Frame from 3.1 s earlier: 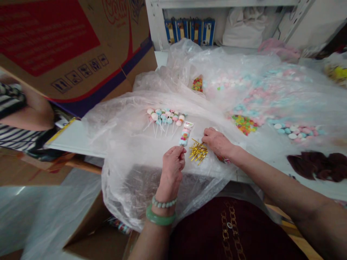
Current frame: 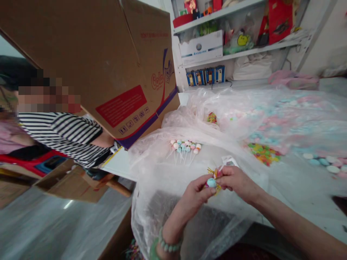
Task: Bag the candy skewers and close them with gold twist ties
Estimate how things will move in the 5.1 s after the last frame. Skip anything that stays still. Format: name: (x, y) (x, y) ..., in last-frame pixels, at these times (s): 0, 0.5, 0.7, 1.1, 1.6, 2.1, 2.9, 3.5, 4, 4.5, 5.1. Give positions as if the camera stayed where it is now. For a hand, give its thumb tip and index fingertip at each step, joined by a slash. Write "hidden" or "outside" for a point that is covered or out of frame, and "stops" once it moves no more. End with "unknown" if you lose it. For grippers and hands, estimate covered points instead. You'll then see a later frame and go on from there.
pastel candy skewer: (197, 149) (197, 149) (197, 149) (197, 149) (197, 149) (199, 149) (213, 156) (220, 177) (219, 180) stops
clear printed candy bag: hidden (236, 174) (237, 175) (234, 176) (187, 177) (192, 178) (203, 170) (193, 167) (193, 169) (198, 171) (201, 172)
right hand: (217, 181)/(219, 185) (237, 170)/(239, 170) (242, 172)/(241, 168) (230, 167)/(231, 166) (192, 160)/(193, 163) (204, 157)/(206, 157) (218, 177)/(219, 179) (243, 193)/(244, 199) (244, 196)/(240, 198) (235, 196)/(237, 201) (232, 196)/(235, 202)

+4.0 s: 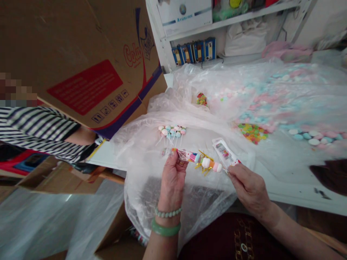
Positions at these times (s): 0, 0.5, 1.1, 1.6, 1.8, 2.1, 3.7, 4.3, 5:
pastel candy skewer: (207, 162) (206, 165) (207, 164) (205, 165) (206, 162) (201, 160) (195, 150) (202, 151) (185, 151)
clear printed candy bag: (182, 155) (186, 155) (190, 156) (196, 158) (202, 157) (197, 158) (195, 150) (202, 151) (185, 151)
left hand: (176, 151)/(177, 152) (189, 154)/(190, 155) (196, 155)/(195, 155) (197, 157)/(198, 154) (209, 161)/(208, 160) (202, 157)/(202, 159) (213, 160)/(211, 156) (201, 164)/(200, 169) (188, 162)/(188, 164)
right hand: (231, 175)/(228, 177) (223, 176)/(225, 179) (221, 175)/(223, 180) (220, 184)/(222, 183) (219, 177)/(221, 179) (222, 175)/(223, 180) (206, 157)/(204, 161) (213, 151)/(211, 156) (212, 152)/(210, 155)

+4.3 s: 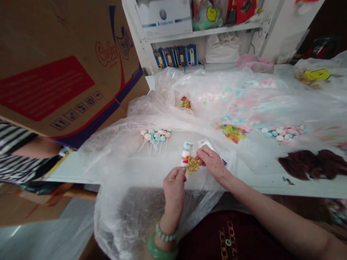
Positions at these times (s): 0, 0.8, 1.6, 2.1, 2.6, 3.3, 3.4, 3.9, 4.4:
pastel candy skewer: (187, 155) (170, 157) (184, 154) (194, 171) (199, 182) (196, 146) (194, 146) (198, 153) hidden
clear printed candy bag: (187, 155) (170, 157) (184, 154) (194, 171) (199, 182) (196, 146) (194, 146) (198, 153) hidden
gold twist tie: hidden (191, 152) (181, 167) (180, 170) (179, 173) (189, 159) (189, 160) (188, 157) hidden
left hand: (186, 168)/(186, 173) (173, 168)/(174, 170) (186, 164)/(185, 173) (189, 172)/(189, 182) unknown
right hand: (197, 154)/(196, 159) (197, 155)/(195, 158) (190, 168)/(188, 172) (186, 183)/(187, 176) (190, 174)/(195, 174) (191, 162)/(193, 163) (191, 164)/(193, 165) (187, 169)/(187, 159) (195, 189)/(202, 194)

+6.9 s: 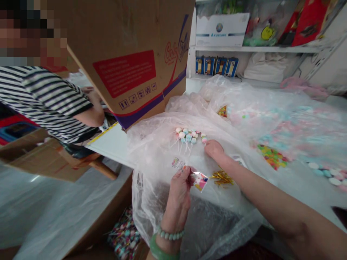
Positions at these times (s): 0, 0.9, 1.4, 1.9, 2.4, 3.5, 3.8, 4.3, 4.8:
pastel candy skewer: hidden (231, 148) (232, 171) (230, 174) (227, 181) (225, 180) (227, 178) (228, 178) (225, 176)
clear printed candy bag: (190, 174) (228, 171) (201, 159) (197, 159) (200, 162) (206, 164) (215, 163) (215, 162) (210, 162)
left hand: (192, 166)/(193, 172) (226, 164)/(227, 168) (197, 157)/(201, 158) (193, 156)/(196, 158) (198, 157)/(199, 159) (212, 163)/(214, 165) (222, 166)/(221, 166) (224, 167)/(224, 170) (214, 163)/(217, 165)

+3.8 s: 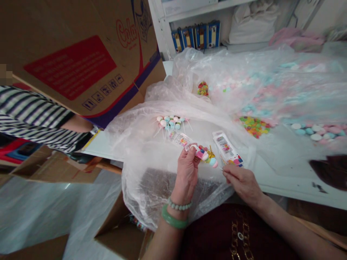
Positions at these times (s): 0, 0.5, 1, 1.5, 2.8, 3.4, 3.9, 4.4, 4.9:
pastel candy skewer: (205, 156) (202, 156) (199, 155) (196, 151) (195, 147) (193, 148) (188, 150) (200, 145) (186, 144)
clear printed candy bag: (188, 144) (188, 144) (186, 145) (190, 144) (195, 147) (193, 148) (188, 150) (200, 145) (186, 144)
left hand: (194, 146)/(195, 146) (196, 147)/(199, 150) (189, 145)/(193, 146) (194, 147)/(196, 147) (208, 153)/(206, 152) (212, 156)/(213, 157) (205, 152)/(208, 152) (207, 159)/(209, 167) (187, 156)/(187, 160)
right hand: (225, 173)/(223, 177) (219, 175)/(218, 177) (215, 171)/(216, 174) (211, 167)/(212, 174) (213, 169)/(212, 169) (215, 162)/(210, 166) (205, 161)/(203, 165) (203, 153)/(202, 147) (207, 145)/(206, 147)

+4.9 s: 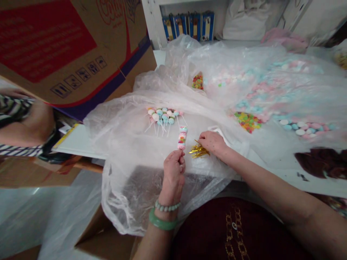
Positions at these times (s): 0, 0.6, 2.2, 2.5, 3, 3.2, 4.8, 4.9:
pastel candy skewer: (182, 139) (181, 142) (196, 139) (219, 168) (200, 122) (214, 123) hidden hidden
clear printed candy bag: (182, 139) (181, 142) (196, 139) (219, 168) (200, 122) (214, 123) hidden hidden
gold twist tie: hidden (198, 141) (192, 152) (194, 147) (197, 136) (196, 136) hidden hidden
left hand: (183, 151)/(183, 156) (183, 151)/(183, 156) (195, 149)/(193, 159) (206, 174)/(203, 180) (196, 141)/(198, 140) (194, 139)/(195, 141) (143, 150)/(141, 145) (167, 148)/(168, 145)
right hand: (203, 140)/(201, 143) (200, 142)/(199, 144) (196, 154)/(199, 152) (202, 177)/(198, 173) (200, 135)/(201, 141) (199, 138)/(202, 143) (226, 141)/(227, 140) (229, 139)/(228, 141)

